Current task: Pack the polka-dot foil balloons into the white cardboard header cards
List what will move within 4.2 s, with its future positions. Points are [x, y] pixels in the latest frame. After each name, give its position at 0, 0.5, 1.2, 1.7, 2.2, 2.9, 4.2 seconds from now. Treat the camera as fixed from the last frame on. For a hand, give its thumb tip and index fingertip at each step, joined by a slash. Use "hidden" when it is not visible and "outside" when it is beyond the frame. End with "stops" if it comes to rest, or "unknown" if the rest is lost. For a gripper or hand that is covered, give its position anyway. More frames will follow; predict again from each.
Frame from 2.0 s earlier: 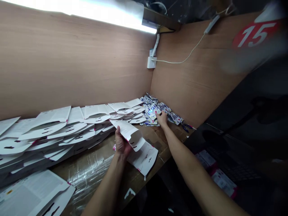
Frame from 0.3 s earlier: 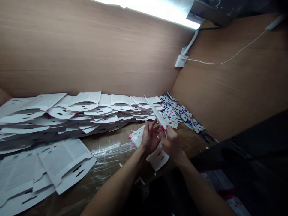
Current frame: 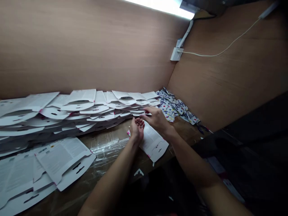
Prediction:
white cardboard header card: [152, 143] [165, 129] [153, 122] [151, 121] [151, 122] [149, 122] hidden
white cardboard header card: hidden [155, 146] [155, 146] [155, 146] [155, 146] [155, 146] [156, 134]
polka-dot foil balloon: hidden hidden [175, 114] [176, 130] [180, 133] stops
polka-dot foil balloon: hidden hidden hidden hidden [185, 118] [157, 139] hidden
left hand: [134, 118]/[138, 119] [145, 117]/[138, 115] [139, 114]/[150, 113] [140, 114]/[150, 114] [138, 114]/[150, 113] [139, 115]/[153, 115] [141, 115]/[135, 113]
right hand: [140, 117]/[141, 112] [176, 134]/[178, 137] [168, 114]/[173, 116] [182, 131]/[183, 132] [188, 119]/[188, 118] [167, 142]/[158, 136] [169, 136]/[170, 136]

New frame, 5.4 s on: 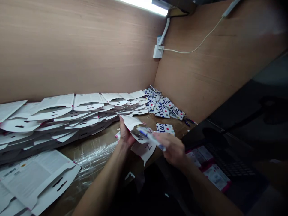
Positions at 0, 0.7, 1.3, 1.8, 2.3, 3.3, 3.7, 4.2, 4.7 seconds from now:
white cardboard header card: [144, 149] [144, 149] [144, 149] [144, 149] [144, 139] [138, 127] [134, 124] [136, 125] [136, 125]
polka-dot foil balloon: [166, 130] [166, 130] [166, 130] [166, 130] [166, 130] [171, 125] [147, 140] [137, 146] [141, 138]
polka-dot foil balloon: [151, 137] [139, 143] hidden hidden hidden hidden hidden hidden hidden
left hand: [121, 116]/[136, 115] [123, 117]/[140, 117] [128, 119]/[145, 119] [123, 116]/[129, 118] [132, 119]/[130, 119] [124, 116]/[136, 116] [124, 117]/[137, 116] [126, 119]/[142, 119] [128, 120]/[140, 118]
right hand: [162, 144]/[156, 138] [141, 150]/[136, 143] [139, 152]/[141, 142] [128, 123]/[131, 118] [157, 138]/[156, 139] [175, 126]/[175, 123] [157, 146]/[149, 141] [141, 151]/[137, 144] [145, 148]/[141, 137]

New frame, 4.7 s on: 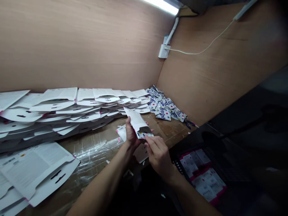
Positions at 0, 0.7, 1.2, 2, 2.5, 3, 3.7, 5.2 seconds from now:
white cardboard header card: [140, 151] [140, 151] [138, 143] [150, 129] [145, 126] [138, 124] [136, 123] hidden
polka-dot foil balloon: [163, 113] [163, 113] [163, 113] [163, 113] [163, 113] [161, 112] [143, 142] hidden
left hand: [129, 117]/[141, 116] [119, 115]/[127, 116] [132, 117]/[130, 119] [136, 120]/[151, 121] [129, 117]/[148, 118] [125, 115]/[136, 115] [125, 117]/[140, 117] [120, 116]/[130, 115]
right hand: [145, 146]/[141, 135] [135, 133]/[137, 120] [147, 143]/[149, 139] [158, 135]/[158, 134] [155, 134]/[153, 132] [165, 104]/[167, 105] [149, 143]/[143, 138] [126, 125]/[128, 120]

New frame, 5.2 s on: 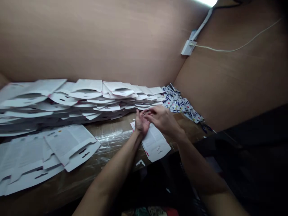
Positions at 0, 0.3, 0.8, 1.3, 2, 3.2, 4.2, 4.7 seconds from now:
white cardboard header card: [154, 143] [155, 142] [167, 128] [160, 122] [159, 120] [151, 119] [154, 120] [120, 88]
left hand: [138, 110]/[147, 110] [140, 111]/[149, 113] [158, 115]/[152, 110] [150, 112]/[161, 114] [152, 114]/[161, 115] [143, 109]/[154, 110] [147, 114]/[157, 114] unknown
right hand: [146, 118]/[147, 114] [167, 150]/[169, 146] [181, 136]/[181, 140] [171, 135]/[172, 136] [150, 141]/[153, 131] [182, 153]/[178, 141] [154, 145]/[156, 134] [127, 100]/[130, 98]

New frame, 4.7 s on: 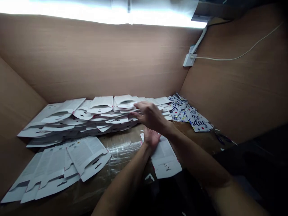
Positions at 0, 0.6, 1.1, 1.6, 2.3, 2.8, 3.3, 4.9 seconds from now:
white cardboard header card: [164, 157] [170, 158] [168, 134] [158, 130] [160, 128] [160, 129] [163, 127] hidden
white cardboard header card: hidden hidden [168, 166] [168, 166] [168, 166] [168, 166] [168, 166] [175, 134]
polka-dot foil balloon: [199, 122] [199, 122] [199, 122] [199, 120] [170, 144] [167, 143] hidden hidden
right hand: [132, 112]/[135, 110] [188, 167]/[186, 167] [184, 142]/[181, 146] [201, 116]/[206, 121] [177, 152]/[171, 149] [169, 150]/[165, 143] [169, 143]/[167, 137] [188, 149]/[183, 153]

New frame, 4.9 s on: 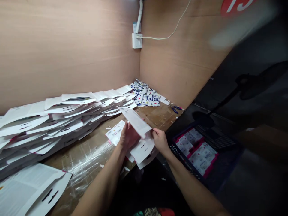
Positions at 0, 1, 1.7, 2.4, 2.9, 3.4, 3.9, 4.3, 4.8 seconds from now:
white cardboard header card: [137, 124] [126, 125] [122, 125] [127, 126] [68, 104] hidden hidden hidden hidden
white cardboard header card: [142, 151] [142, 151] [142, 151] [142, 151] [142, 151] [138, 145] [146, 149] [144, 124] [120, 123]
polka-dot foil balloon: [153, 100] [158, 102] [133, 143] hidden hidden hidden hidden hidden hidden
left hand: [127, 121]/[138, 118] [111, 119]/[127, 115] [110, 122]/[127, 116] [119, 122]/[133, 119] [110, 119]/[118, 116] [121, 120]/[128, 120] [132, 123]/[139, 123] [135, 123]/[129, 116] [109, 118]/[124, 115]
right hand: [153, 131]/[151, 136] [160, 105]/[159, 106] [136, 151]/[126, 144] [129, 149]/[132, 143] [83, 113]/[87, 109] [148, 151]/[149, 140] [158, 151]/[155, 142] [161, 127]/[156, 124] [143, 102]/[145, 107]

